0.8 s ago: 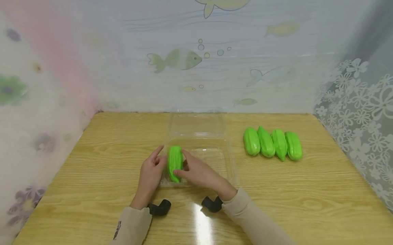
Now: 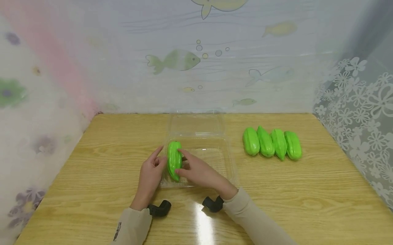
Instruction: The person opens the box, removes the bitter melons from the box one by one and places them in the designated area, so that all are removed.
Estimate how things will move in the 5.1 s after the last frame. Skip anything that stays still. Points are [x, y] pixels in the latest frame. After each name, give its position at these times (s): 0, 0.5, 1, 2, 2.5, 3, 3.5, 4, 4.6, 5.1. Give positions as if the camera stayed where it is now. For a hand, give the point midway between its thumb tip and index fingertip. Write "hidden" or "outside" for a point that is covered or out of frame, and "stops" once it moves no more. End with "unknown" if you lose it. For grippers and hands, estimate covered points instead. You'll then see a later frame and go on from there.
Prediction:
green bitter melon: [175, 161] [177, 160] [179, 160] [177, 154] [173, 153] [172, 150] [182, 142] [196, 132] [213, 124] [221, 121]
right hand: [175, 159] [176, 156] [178, 157] [178, 153] [175, 153] [174, 151] [184, 142] [198, 132] [214, 122] [223, 119]

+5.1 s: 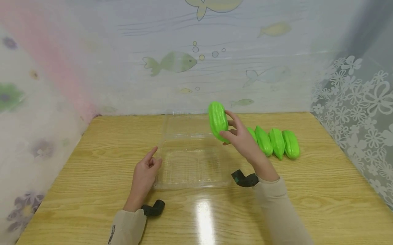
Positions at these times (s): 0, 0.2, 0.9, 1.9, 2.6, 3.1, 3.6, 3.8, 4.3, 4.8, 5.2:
green bitter melon: [219, 122] [221, 122] [227, 122] [233, 132] [231, 139] [235, 138] stops
right hand: [221, 120] [223, 119] [227, 119] [233, 129] [233, 137] stops

